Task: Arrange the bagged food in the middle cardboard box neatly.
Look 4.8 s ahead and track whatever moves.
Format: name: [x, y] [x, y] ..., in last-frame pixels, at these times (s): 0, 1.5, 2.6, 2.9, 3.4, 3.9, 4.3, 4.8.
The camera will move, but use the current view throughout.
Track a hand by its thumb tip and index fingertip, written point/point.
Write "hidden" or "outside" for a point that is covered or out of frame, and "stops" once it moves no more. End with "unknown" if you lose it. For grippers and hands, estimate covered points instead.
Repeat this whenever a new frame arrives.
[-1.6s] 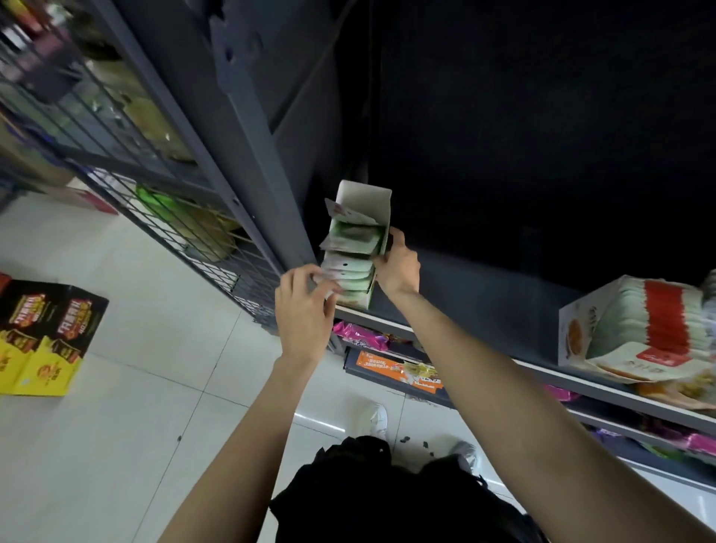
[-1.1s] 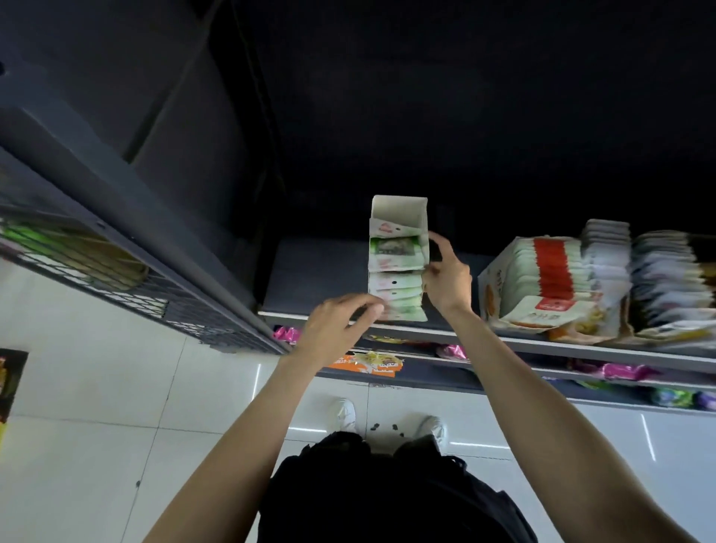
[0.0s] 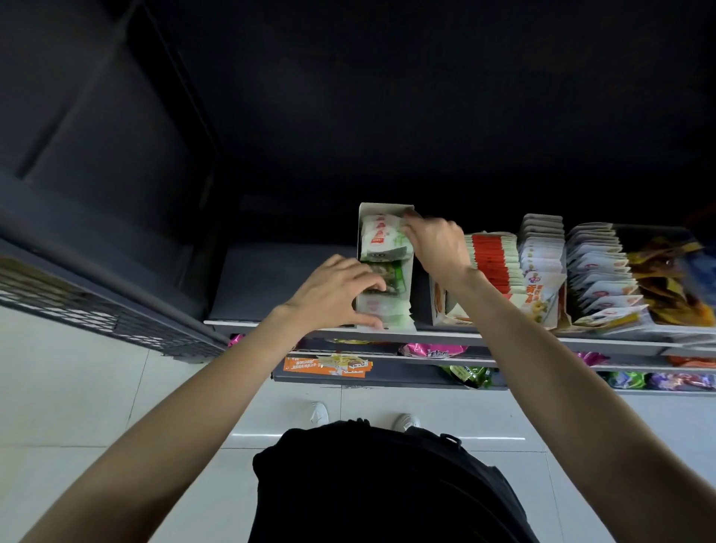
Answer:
left hand: [386, 322]/[380, 285] [372, 263]/[353, 221] [383, 275]/[355, 228] [370, 288]/[355, 251] [370, 279]/[354, 254] [384, 289]/[364, 247] [337, 245]/[342, 232] [365, 259]/[355, 219]
right hand: [415, 227]/[408, 221] [393, 281]/[411, 258] [391, 263]/[421, 199] [402, 280]/[391, 265] [405, 233]/[399, 220] [405, 247]/[399, 219] [409, 220]/[408, 206] [411, 210]/[411, 198]

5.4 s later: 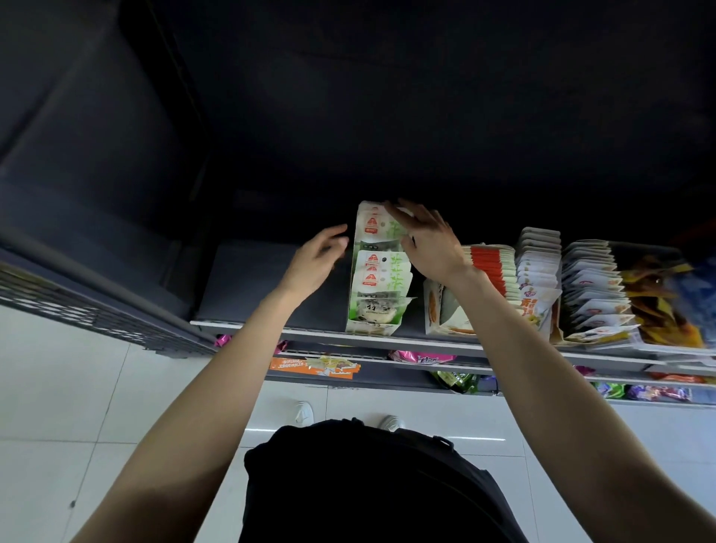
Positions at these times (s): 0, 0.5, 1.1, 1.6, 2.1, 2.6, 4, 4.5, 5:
left hand: [346, 243]/[347, 226] [352, 300]/[354, 297] [375, 273]/[382, 233] [384, 258]/[388, 252] [378, 270]/[383, 216] [381, 275]/[389, 255] [381, 292]/[380, 274] [381, 291]/[378, 271] [379, 294]/[374, 243]
right hand: [407, 234]/[390, 200] [400, 312]/[392, 286] [399, 272]/[408, 244] [401, 271]/[405, 251] [400, 265]/[411, 216] [412, 233]/[402, 211] [391, 251]/[386, 231] [406, 248]/[384, 233] [404, 242]/[395, 202]

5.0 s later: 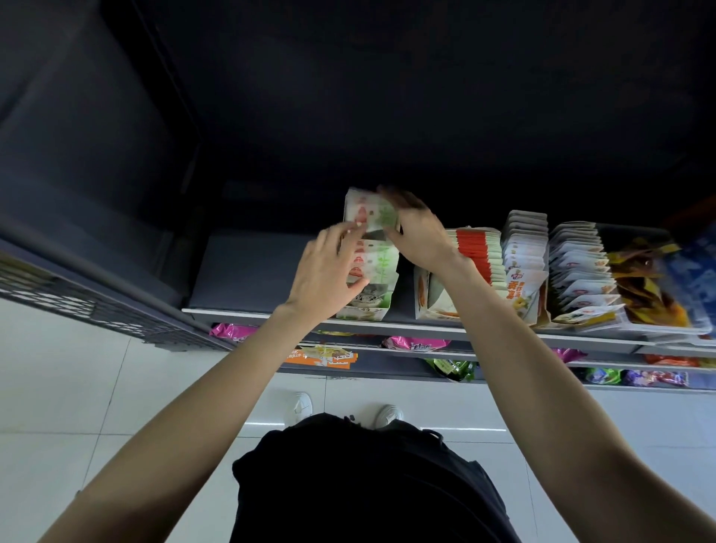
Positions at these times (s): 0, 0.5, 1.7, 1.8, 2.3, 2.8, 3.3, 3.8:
left hand: [366, 278]/[359, 227] [360, 250]/[333, 214] [359, 278]/[363, 272] stops
right hand: [389, 226]/[379, 187] [383, 241]/[398, 211] [375, 223]/[366, 219] [380, 228]/[367, 220] [380, 219]/[373, 201] [387, 218]/[369, 206] [384, 226]/[370, 193] [374, 228]/[369, 212]

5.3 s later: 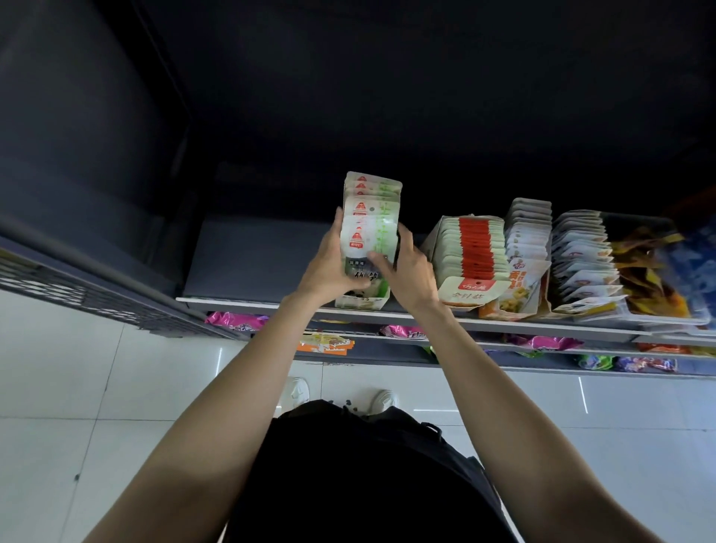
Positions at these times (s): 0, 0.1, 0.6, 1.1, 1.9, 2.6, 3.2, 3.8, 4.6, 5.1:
left hand: [372, 281]/[339, 208] [374, 279]/[339, 207] [374, 266]/[337, 203] [370, 196]/[371, 180] [364, 206]/[366, 195] [371, 226]/[375, 216] [365, 193]/[366, 185] [372, 206]/[365, 202] [377, 223]/[378, 177] [362, 179]/[362, 175]
right hand: [369, 254]/[402, 223] [364, 279]/[397, 228] [380, 280]/[407, 223] [378, 258]/[393, 217] [378, 257]/[380, 219] [394, 265]/[387, 253] [396, 248]/[380, 227] [395, 251]/[387, 221] [378, 241]/[403, 201] [375, 244]/[379, 196]

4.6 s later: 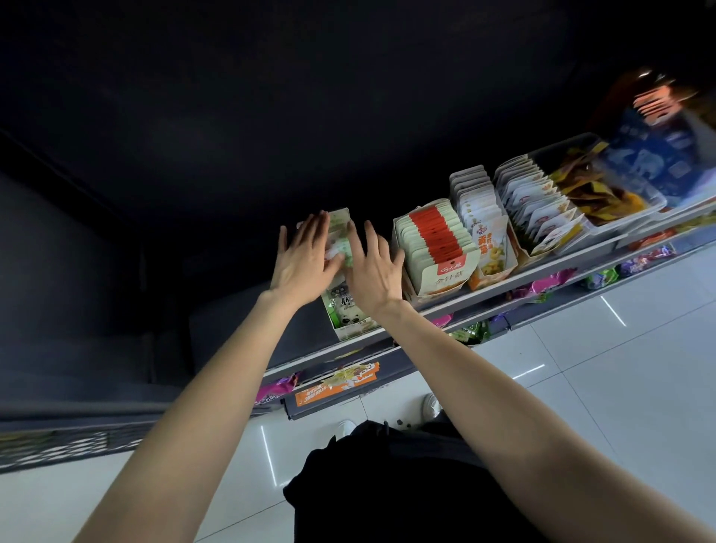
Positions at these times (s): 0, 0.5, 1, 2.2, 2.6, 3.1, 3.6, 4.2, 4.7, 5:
white and green cardboard display box: [341, 282] [341, 282] [341, 282] [341, 282] [341, 282] [336, 281] [353, 277] [365, 278] stops
bunch of white and green snack pouches: [338, 268] [340, 267] [340, 267] [332, 266] [337, 265] [334, 260] [351, 255] [360, 256] stops
left hand: [341, 251]/[323, 212] [310, 220]/[309, 216] [305, 219]/[307, 216] [337, 258]/[342, 236] [317, 246]/[313, 216] [324, 278]/[302, 257] [346, 307]/[325, 255] [361, 272]/[316, 232] [358, 273]/[347, 229] [348, 265]/[348, 248]
right hand: [349, 266]/[354, 222] [348, 270]/[332, 227] [343, 265]/[329, 222] [354, 282]/[351, 246] [355, 280]/[371, 237] [352, 291]/[352, 271] [380, 304]/[363, 261] [389, 274]/[383, 241] [373, 234]/[355, 214] [370, 230]/[360, 226]

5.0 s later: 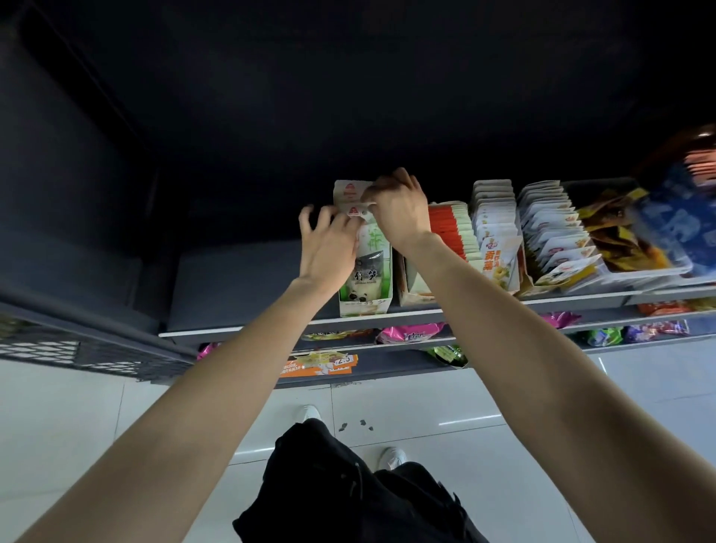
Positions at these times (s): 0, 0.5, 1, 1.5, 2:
left hand: [348, 242]/[351, 225] [351, 240]/[362, 233] [360, 237]/[353, 199] [356, 236]/[347, 192] [340, 243]/[321, 221]
right hand: [379, 213]/[370, 207] [362, 209]/[359, 207] [398, 209]/[377, 192] [391, 207]/[376, 185] [399, 246]/[387, 223]

